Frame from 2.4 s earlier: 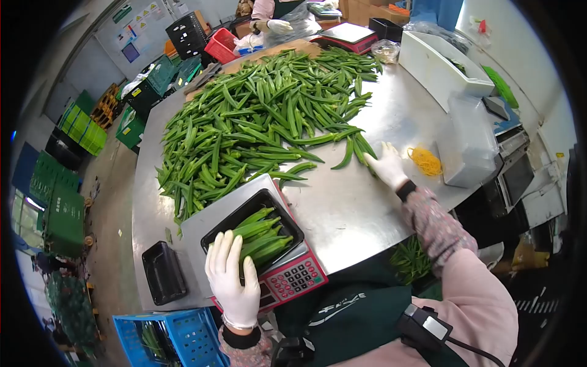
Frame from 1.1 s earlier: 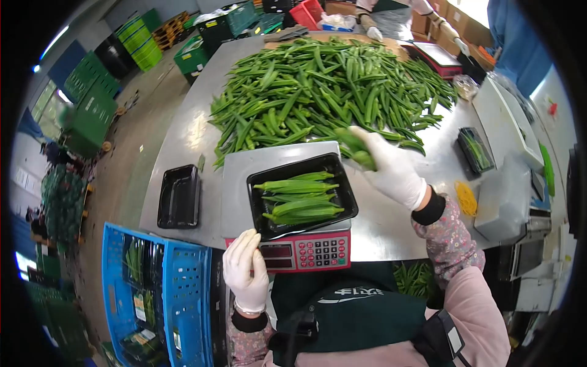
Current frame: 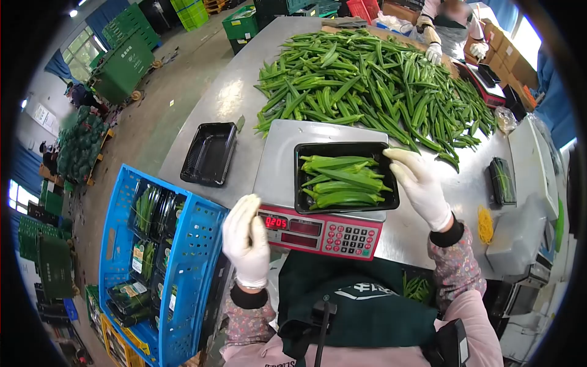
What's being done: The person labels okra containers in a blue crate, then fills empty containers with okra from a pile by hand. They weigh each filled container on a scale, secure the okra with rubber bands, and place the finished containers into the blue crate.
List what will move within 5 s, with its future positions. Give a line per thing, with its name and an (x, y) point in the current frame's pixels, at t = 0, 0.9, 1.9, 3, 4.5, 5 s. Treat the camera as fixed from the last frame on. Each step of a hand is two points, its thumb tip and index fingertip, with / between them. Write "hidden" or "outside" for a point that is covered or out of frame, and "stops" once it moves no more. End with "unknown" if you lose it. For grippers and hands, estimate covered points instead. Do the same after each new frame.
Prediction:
large okra pod: hidden (343, 145) (333, 152) hidden hidden hidden
long okra pod: hidden hidden hidden hidden (387, 129) (342, 171)
left hand: (253, 217)/(257, 201) (348, 210)/(350, 191) (293, 171)/(295, 153) (370, 200)/(367, 172) (268, 218)/(273, 203) (232, 223)/(232, 208)
right hand: (394, 169)/(390, 153) (377, 145)/(372, 139) (387, 176)/(390, 152) (424, 207)/(425, 202) (394, 152)/(394, 136) (367, 185)/(363, 156)

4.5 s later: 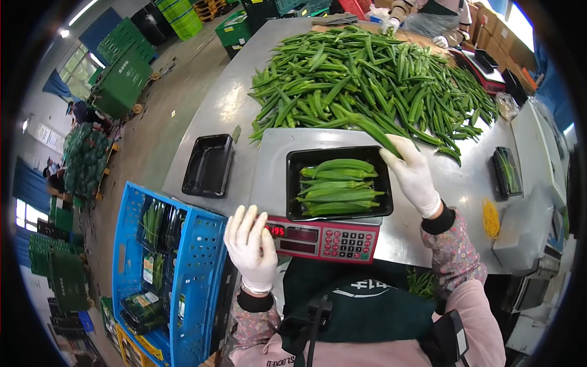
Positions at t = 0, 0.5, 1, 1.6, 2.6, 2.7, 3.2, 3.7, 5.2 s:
clear plastic lid: hidden hidden hidden (532, 216) (541, 219) (542, 219) (546, 226) (546, 224) (340, 180)
long okra pod: (374, 132) (330, 179) (332, 176) hidden hidden hidden hidden hidden hidden
left hand: (261, 230)/(264, 215) (228, 236)/(226, 222) (225, 232)/(225, 218) (244, 230)/(246, 215) (251, 237)/(250, 225) (249, 237)/(247, 225) (245, 239)/(243, 228) (245, 240)/(245, 228) (305, 191)/(282, 166)
right hand: (383, 155)/(383, 138) (358, 191)/(351, 162) (507, 182)/(514, 170) (532, 214)/(534, 215) (535, 213)/(536, 215) (534, 212)/(536, 215) (538, 218)/(537, 221) (536, 215)/(536, 220) (386, 190)/(394, 176)

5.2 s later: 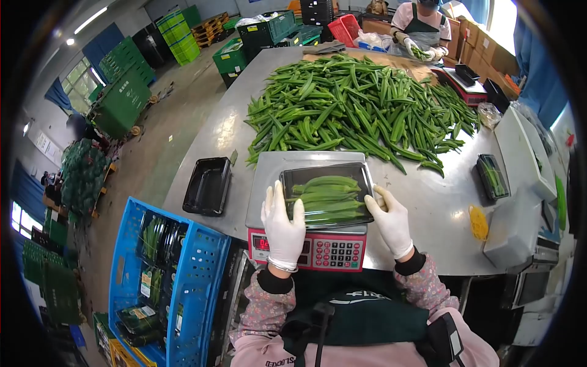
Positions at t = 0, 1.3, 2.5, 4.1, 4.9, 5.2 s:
black plastic tray of okra: (327, 195) (320, 198) (318, 224) (360, 253) (371, 241) (327, 238)
clear plastic lid: (327, 193) (319, 195) (337, 224) (375, 253) (387, 239) (332, 234)
yellow rubber band: hidden hidden hidden (404, 196) (372, 230) (326, 225)
left hand: (296, 203)/(276, 182) (280, 209)/(272, 189) (308, 226)/(311, 214) (351, 248)/(363, 235) (357, 233)/(364, 226) (303, 234)/(309, 218)
right hand: (368, 200)/(375, 188) (354, 191)/(353, 164) (450, 205)/(453, 204) (423, 196)/(410, 191) (448, 241)/(444, 230) (492, 184)/(494, 179)

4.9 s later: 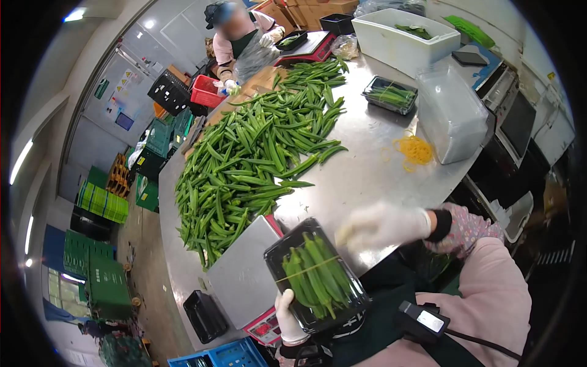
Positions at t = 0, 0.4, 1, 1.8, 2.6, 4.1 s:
black plastic tray of okra: (316, 276) (281, 304) outside outside outside hidden
clear plastic lid: (316, 274) (270, 309) outside outside outside hidden
yellow rubber band: (310, 268) (271, 297) outside outside outside hidden
lidded, banded okra container: (391, 95) (391, 95) (346, 146) (215, 290) outside hidden
left hand: (287, 292)/(295, 276) (252, 322)/(252, 305) outside outside/(201, 366) outside (205, 307)/(202, 311)
right hand: (359, 241)/(348, 234) (398, 97)/(397, 90) (397, 90)/(393, 81) (252, 254)/(246, 251) (234, 314)/(239, 322) (317, 236)/(306, 246)

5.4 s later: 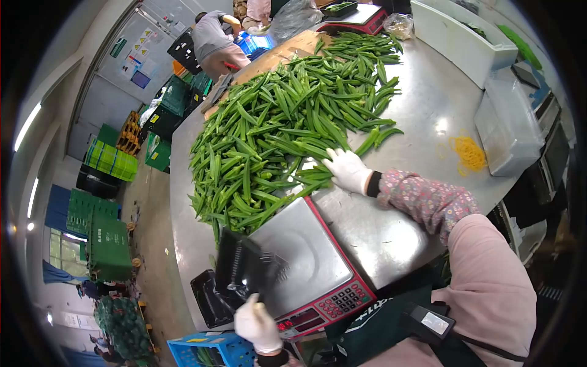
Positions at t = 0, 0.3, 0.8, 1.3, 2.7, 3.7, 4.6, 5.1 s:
black plastic tray: (242, 268) (286, 266) (291, 270) stops
handful of okra pods: (319, 172) (355, 193) (365, 200) (365, 200) (365, 200) (365, 200) (393, 235) (398, 235)
cluster of okra pods: hidden hidden (327, 127) (338, 137) (390, 164) stops
left hand: (259, 301)/(253, 296) (300, 304)/(292, 294) (287, 302)/(282, 291) (288, 316)/(286, 306) (297, 323)/(295, 312) (300, 320)/(299, 309) stops
right hand: (334, 177)/(328, 163) (370, 200)/(360, 186) (307, 151)/(305, 113) (325, 151)/(317, 130) (451, 229)/(452, 222) (407, 225)/(398, 219) (421, 242)/(421, 230) (427, 242)/(423, 239)

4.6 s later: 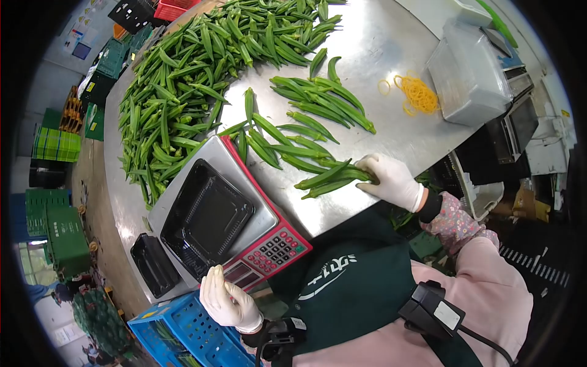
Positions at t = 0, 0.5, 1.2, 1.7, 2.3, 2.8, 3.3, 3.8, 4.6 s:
handful of okra pods: (326, 174) (332, 174) (309, 163) (293, 128) (323, 130) (191, 230) (191, 251) stops
single okra pod: hidden hidden hidden hidden (364, 144) (314, 178) (250, 222) (231, 242) (207, 213)
left hand: (222, 282)/(217, 269) (225, 281)/(219, 271) (224, 287)/(220, 274) (219, 289)/(214, 277) (187, 284)/(165, 275) (205, 264)/(171, 238) (205, 271)/(170, 248) (204, 274)/(170, 253) (217, 256)/(182, 246)
right hand: (361, 182)/(360, 168) (368, 183)/(363, 179) (316, 193)/(297, 160) (314, 138)/(306, 107) (325, 124)/(306, 122) (219, 213)/(181, 199) (254, 191)/(241, 146) (232, 224)/(208, 181) (228, 199)/(232, 191)

